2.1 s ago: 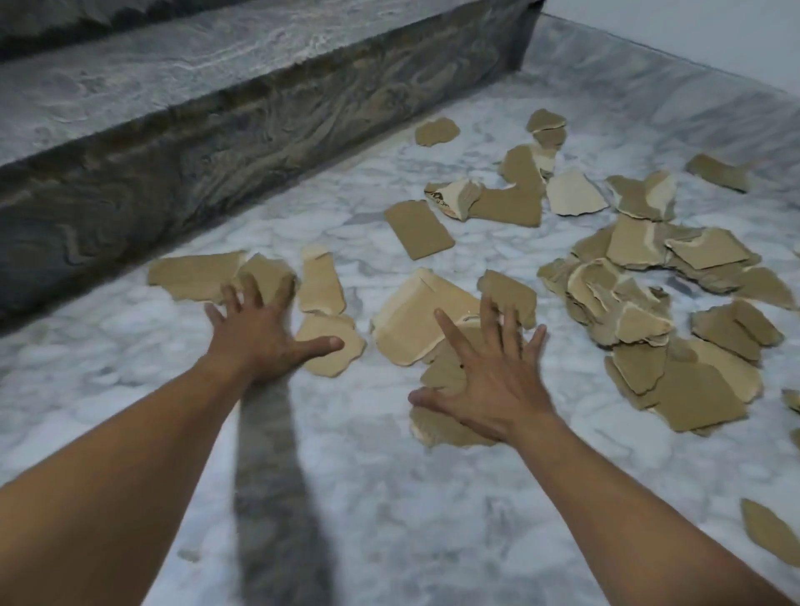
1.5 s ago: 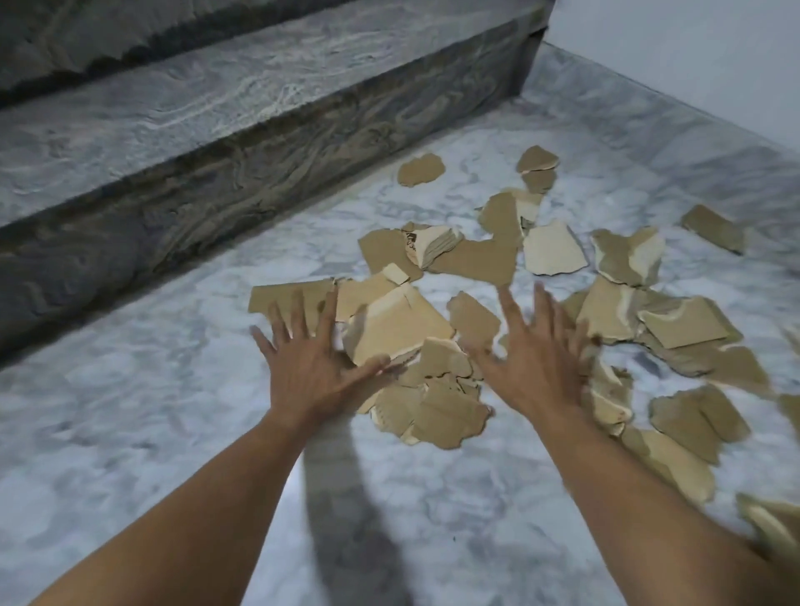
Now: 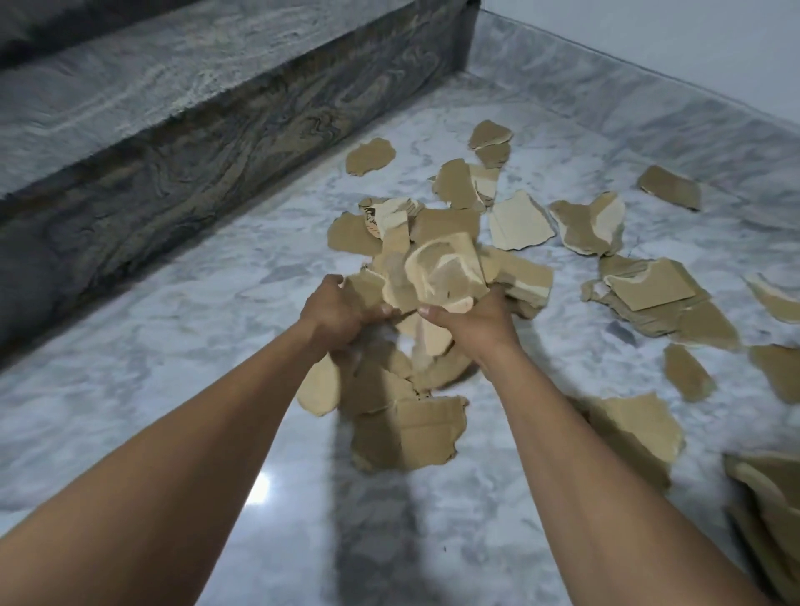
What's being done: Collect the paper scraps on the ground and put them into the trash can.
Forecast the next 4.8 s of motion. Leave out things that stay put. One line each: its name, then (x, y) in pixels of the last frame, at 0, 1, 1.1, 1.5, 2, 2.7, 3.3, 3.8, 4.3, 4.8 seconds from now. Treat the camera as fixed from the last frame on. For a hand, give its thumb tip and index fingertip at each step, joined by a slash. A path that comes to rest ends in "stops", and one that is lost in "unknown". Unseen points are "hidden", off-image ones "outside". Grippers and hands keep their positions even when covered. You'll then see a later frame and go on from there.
bunch of torn cardboard scraps: (425, 285) (427, 299) (436, 302) (551, 322) outside hidden hidden hidden hidden hidden
left hand: (396, 304)/(350, 286) (426, 272)/(410, 273) (432, 274)/(422, 274) (547, 293)/(495, 251) outside unknown
right hand: (421, 308)/(477, 289) (423, 304)/(486, 261) (437, 294)/(495, 253) (550, 325)/(612, 272) outside unknown

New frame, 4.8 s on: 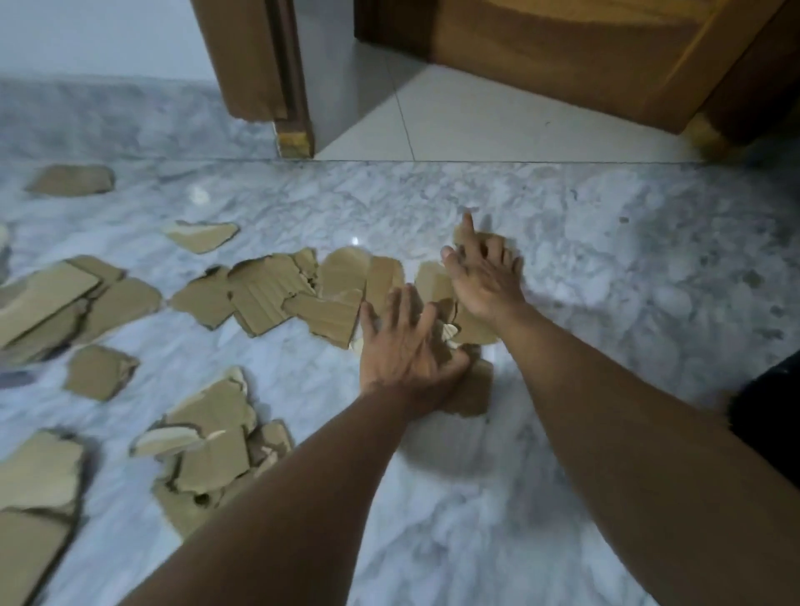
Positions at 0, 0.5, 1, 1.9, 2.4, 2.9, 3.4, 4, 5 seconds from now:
black mesh trash can with liner: (772, 419) (772, 419) (772, 419) (772, 419) (772, 419) (772, 419) (772, 419) outside (319, 232)
bunch of torn cardboard scraps: (294, 294) (237, 375) (146, 484) (130, 486) (313, 322) outside (267, 144) stops
left hand: (468, 348)/(431, 311) (254, 483)/(153, 402) outside outside (187, 423)/(126, 329) outside outside outside outside/(18, 80)
right hand: (449, 248)/(467, 213) (213, 360)/(242, 313) (112, 493)/(163, 425) outside/(117, 469) (262, 391)/(362, 295) outside outside outside (496, 159)/(531, 127)

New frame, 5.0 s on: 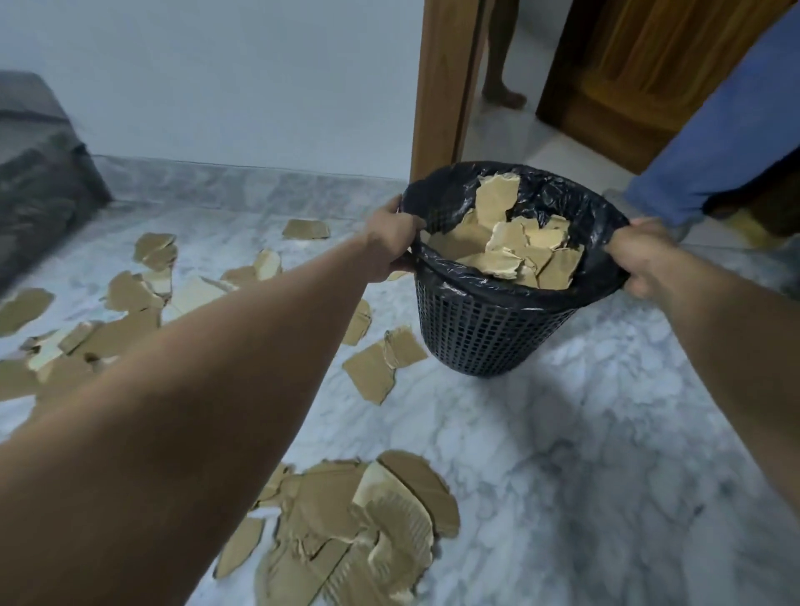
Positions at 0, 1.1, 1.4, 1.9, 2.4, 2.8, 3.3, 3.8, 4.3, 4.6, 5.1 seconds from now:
bunch of torn cardboard scraps: (356, 531) (356, 531) (356, 531) (356, 531) (324, 483) (304, 446) (273, 441) (247, 455) (281, 309) (446, 138) (517, 251)
left hand: (414, 232)/(427, 207) (318, 327)/(300, 312) (311, 325)/(297, 292) (288, 364)/(281, 338) (263, 419)/(257, 392) (249, 456)/(199, 396) (198, 420)/(150, 406) (210, 454)/(181, 428) (238, 301)/(214, 262) (414, 113)/(369, 72) (472, 159)/(462, 140)
right hand: (607, 246)/(625, 229) (363, 337)/(379, 308) (354, 293)/(373, 264) (338, 350)/(352, 330) (290, 542)/(320, 444) (348, 425)/(406, 388) (265, 453)/(326, 402) (224, 449)/(276, 416) (274, 300)/(297, 260) (467, 122)/(461, 81) (587, 176)/(567, 163)

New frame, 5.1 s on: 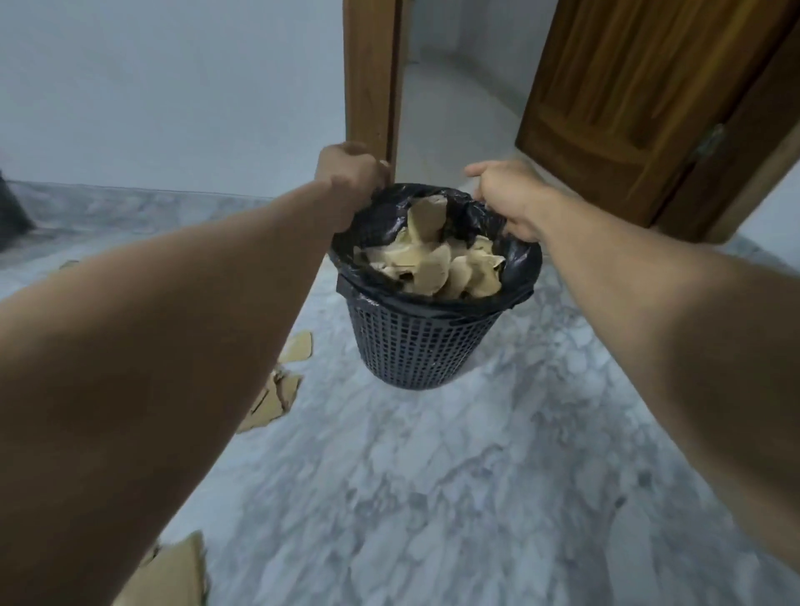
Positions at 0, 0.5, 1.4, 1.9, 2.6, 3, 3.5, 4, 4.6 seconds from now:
bunch of torn cardboard scraps: (275, 390) (275, 390) (206, 374) (166, 400) (145, 420) (115, 440) (117, 439) (145, 328) (410, 202)
left hand: (378, 174)/(370, 158) (137, 475)/(84, 426) (90, 421)/outside (122, 394)/(61, 386) (15, 416)/outside (72, 440)/(27, 426) (83, 426)/(51, 445) (96, 295)/(92, 284) (377, 141)/(366, 172)
right hand: (479, 188)/(465, 178) (217, 257)/(234, 233) (181, 344)/(212, 299) (171, 368)/(166, 363) (159, 361)/(213, 329) (103, 396)/(142, 369) (98, 407)/(122, 389) (139, 280)/(137, 254) (414, 147)/(410, 136)

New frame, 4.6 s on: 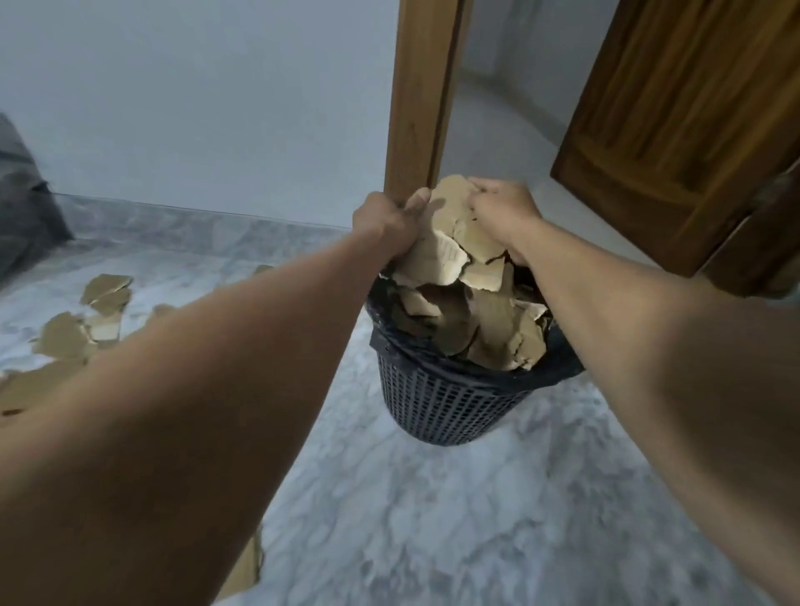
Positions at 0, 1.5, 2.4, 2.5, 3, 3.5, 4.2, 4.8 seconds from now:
bunch of torn cardboard scraps: (456, 250) hidden hidden hidden hidden (440, 319) hidden hidden
bunch of torn cardboard scraps: hidden (24, 401) (41, 392) (42, 396) (59, 451) (141, 340) (469, 286) (451, 313)
left hand: (428, 187)/(412, 215) (51, 426)/outside (25, 401)/outside (9, 412)/outside (20, 427)/outside (125, 308)/(91, 295) (442, 228)/(418, 228) (114, 426)/(80, 402)
right hand: (467, 195)/(462, 181) (53, 443)/(100, 358) (54, 373)/(84, 343) (54, 382)/(98, 327) (42, 423)/(89, 383) (158, 305)/(190, 253) (473, 231)/(503, 211) (231, 301)/(251, 262)

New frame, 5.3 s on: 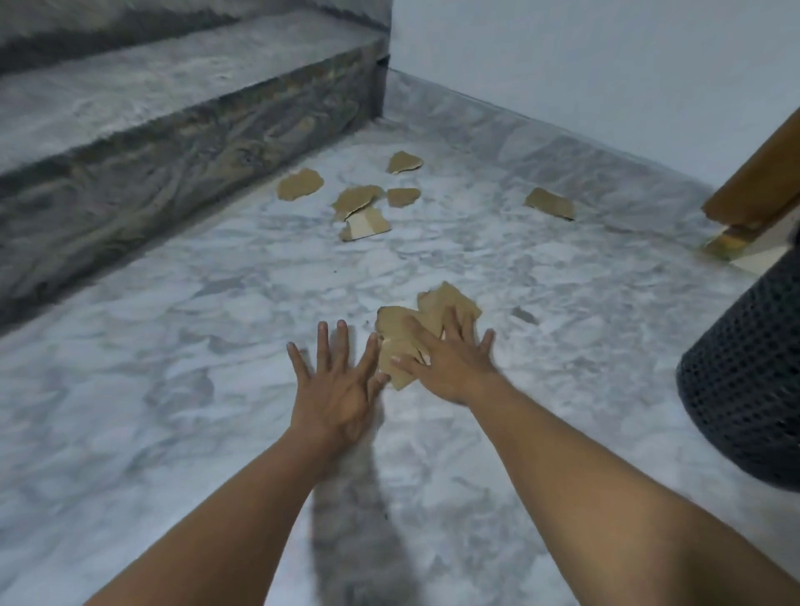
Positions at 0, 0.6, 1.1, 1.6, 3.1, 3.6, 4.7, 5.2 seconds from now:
small handful of cardboard scraps: (360, 210) (360, 210) (353, 204) (363, 196) (411, 222) (422, 204) (395, 275) (402, 268)
small handful of cardboard scraps: (425, 327) (414, 236) (402, 205) (414, 200) (498, 221) (536, 220) (524, 265) (536, 268)
left hand: (383, 372)/(374, 329) (351, 257)/(331, 220) (382, 221)/(355, 176) (389, 187)/(378, 166) (447, 210)/(421, 191) (442, 196)/(429, 178) (434, 265)/(414, 242) (432, 264)/(424, 236)
right hand: (395, 354)/(409, 312) (398, 251)/(415, 236) (380, 219)/(404, 187) (406, 195)/(424, 192) (487, 214)/(525, 220) (526, 208)/(563, 217) (516, 249)/(552, 272) (529, 252)/(564, 275)

